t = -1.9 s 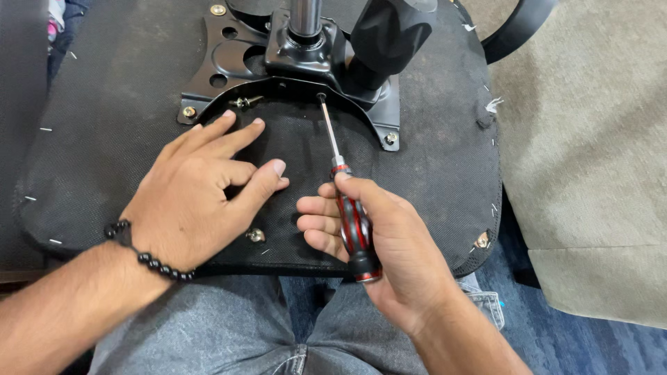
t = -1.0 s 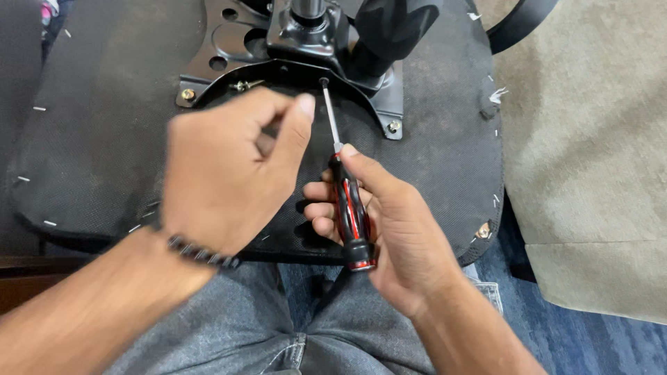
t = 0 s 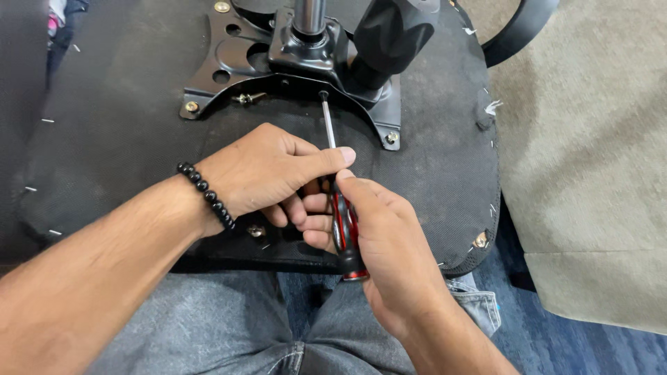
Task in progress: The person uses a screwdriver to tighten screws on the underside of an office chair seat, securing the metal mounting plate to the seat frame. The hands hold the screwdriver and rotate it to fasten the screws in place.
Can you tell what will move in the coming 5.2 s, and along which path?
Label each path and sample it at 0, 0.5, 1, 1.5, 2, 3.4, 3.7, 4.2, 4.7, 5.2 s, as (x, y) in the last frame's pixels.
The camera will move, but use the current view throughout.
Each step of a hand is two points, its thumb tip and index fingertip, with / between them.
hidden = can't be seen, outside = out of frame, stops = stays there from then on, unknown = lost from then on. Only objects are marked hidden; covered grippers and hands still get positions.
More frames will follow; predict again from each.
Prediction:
red and black screwdriver: (342, 198) (338, 197) (315, 194) (316, 196) (321, 194) (337, 196) (334, 189) stops
left hand: (355, 150)/(334, 192) (355, 156)/(338, 194) (342, 134)/(334, 189) (338, 135)/(330, 188) (336, 136)/(331, 186) (361, 158)/(334, 194) (355, 154)/(330, 186) (355, 159)/(330, 190) (351, 155)/(328, 188) (356, 154)/(320, 186)
right hand: (348, 174)/(317, 195) (326, 182)/(309, 184) (351, 170)/(353, 151) (348, 174)/(365, 136) (377, 173)/(396, 149) (369, 194)/(368, 202) (409, 173)/(399, 153) (411, 173)/(412, 184) (375, 159)/(354, 169) (310, 203)/(347, 166)

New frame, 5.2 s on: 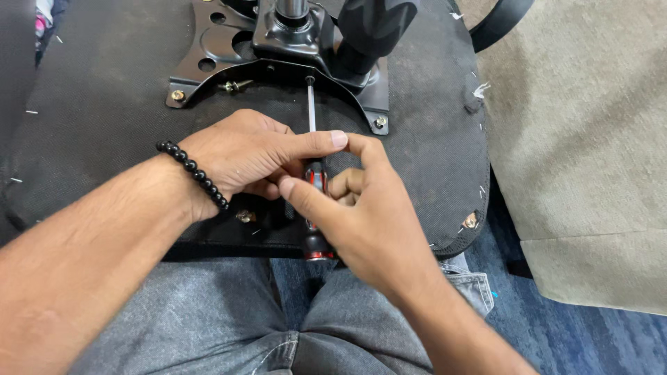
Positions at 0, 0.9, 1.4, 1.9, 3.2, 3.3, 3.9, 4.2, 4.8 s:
red and black screwdriver: (316, 177) (327, 179) (321, 173) (325, 177) (331, 177) (328, 175) stops
left hand: (339, 139)/(306, 174) (341, 135)/(317, 182) (338, 145)/(315, 189) (345, 154)/(318, 187) (349, 142)/(312, 188) (349, 136)/(317, 185) (343, 129)/(306, 187) (344, 132)/(309, 187) (330, 110)/(305, 181)
right hand: (295, 189)/(333, 154) (332, 152)/(346, 177) (326, 174)/(318, 225) (298, 184)/(318, 215) (321, 183)/(328, 202) (328, 178)/(325, 208) (333, 171)/(316, 208) (309, 182)/(320, 213) (313, 154)/(289, 182)

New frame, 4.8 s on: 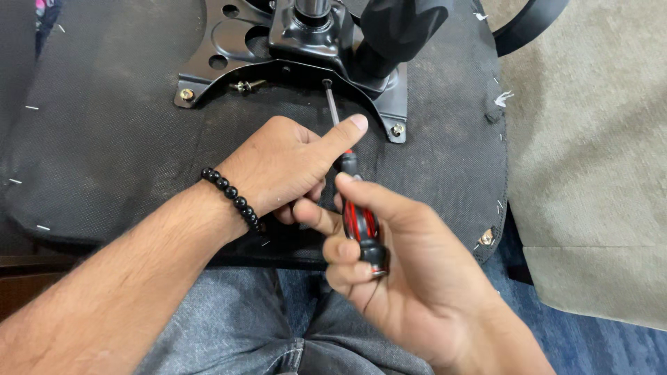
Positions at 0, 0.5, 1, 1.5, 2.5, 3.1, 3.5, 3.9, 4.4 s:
red and black screwdriver: (350, 185) (364, 181) (352, 185) (350, 184) (354, 187) (336, 191) (324, 191) stops
left hand: (356, 118)/(325, 189) (345, 122)/(354, 181) (316, 111)/(349, 161) (337, 161)/(352, 194) (341, 153)/(350, 195) (340, 153)/(341, 200) (346, 144)/(335, 195) (343, 139)/(333, 191) (347, 134)/(341, 186)
right hand: (343, 167)/(316, 196) (397, 155)/(381, 211) (373, 158)/(328, 190) (362, 142)/(330, 201) (367, 167)/(326, 198) (360, 180)/(307, 212) (353, 177)/(293, 216) (352, 178)/(300, 211) (348, 189)/(314, 213)

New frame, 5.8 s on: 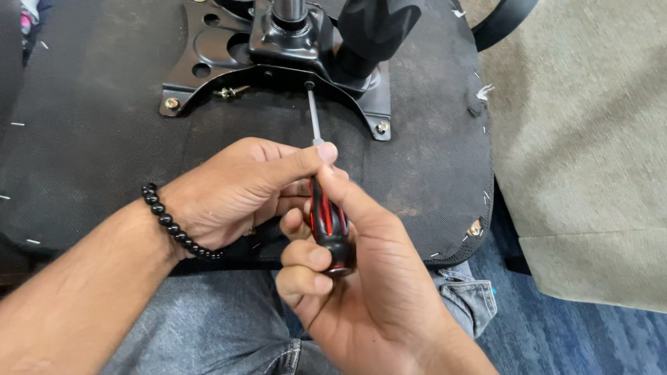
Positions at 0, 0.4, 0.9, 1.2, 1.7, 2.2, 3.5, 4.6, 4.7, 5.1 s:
red and black screwdriver: (324, 192) (332, 192) (326, 188) (322, 189) (331, 187) (332, 192) (337, 188) (329, 191) (328, 191) (325, 183)
left hand: (327, 147)/(334, 196) (327, 151)/(339, 201) (332, 149)/(341, 200) (333, 143)/(334, 197) (334, 137)/(335, 200) (341, 146)/(342, 202) (336, 138)/(325, 195) (306, 112)/(284, 146) (310, 97)/(292, 136) (314, 101)/(294, 144)
right hand: (342, 169)/(312, 202) (346, 168)/(314, 198) (320, 188)/(318, 227) (338, 170)/(287, 201) (347, 166)/(299, 196) (358, 175)/(311, 209) (355, 184)/(321, 213) (342, 172)/(311, 219) (345, 169)/(303, 219) (306, 175)/(312, 207)

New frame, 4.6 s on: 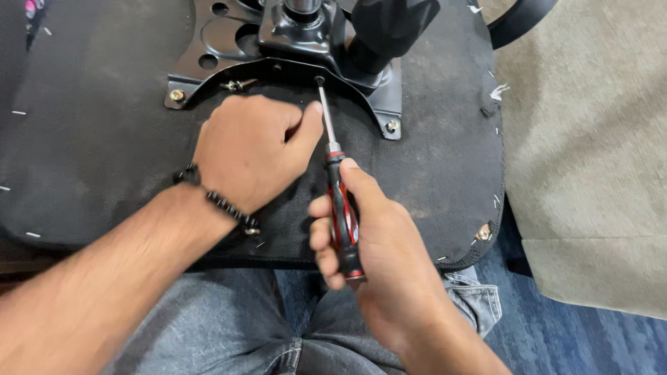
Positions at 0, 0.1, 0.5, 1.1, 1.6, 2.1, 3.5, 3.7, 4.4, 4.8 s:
red and black screwdriver: (339, 187) (338, 188) (335, 180) (330, 184) (313, 188) (318, 188) (347, 186) (352, 186) (342, 183) (341, 186)
left hand: (318, 106)/(294, 140) (322, 91)/(301, 130) (327, 95)/(303, 138) (333, 100)/(303, 137) (329, 98)/(307, 136) (334, 99)/(310, 134) (333, 91)/(309, 136) (333, 96)/(306, 137) stops
right hand: (354, 169)/(319, 216) (356, 166)/(312, 215) (317, 171)/(321, 204) (319, 191)/(321, 212) (329, 166)/(292, 206) (335, 167)/(294, 203) (369, 179)/(330, 204) (366, 165)/(341, 197) (339, 181)/(331, 199) (352, 170)/(324, 198)

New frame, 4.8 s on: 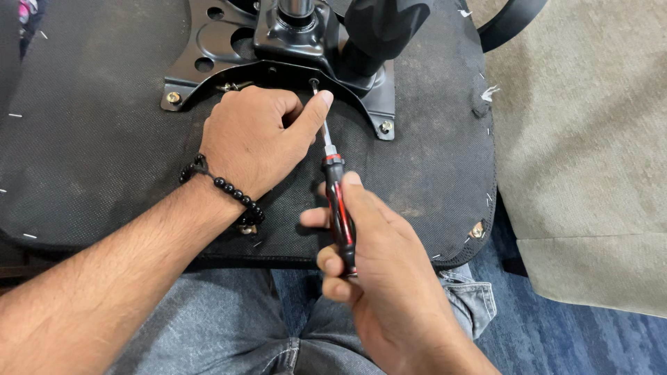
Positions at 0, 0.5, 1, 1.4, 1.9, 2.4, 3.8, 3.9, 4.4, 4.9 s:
left hand: (326, 101)/(301, 139) (328, 101)/(303, 138) (329, 100)/(304, 138) (339, 118)/(329, 173) (344, 121)/(325, 172) (339, 109)/(321, 167) (363, 138)/(330, 190) (360, 139)/(329, 189) (356, 131)/(327, 186) (362, 141)/(326, 192)
right hand: (347, 171)/(319, 199) (348, 181)/(311, 213) (345, 180)/(320, 207) (359, 156)/(313, 195) (359, 188)/(314, 209) (345, 175)/(306, 202) (363, 188)/(324, 211) (350, 193)/(321, 215) (346, 202)/(323, 214) (357, 177)/(327, 201)

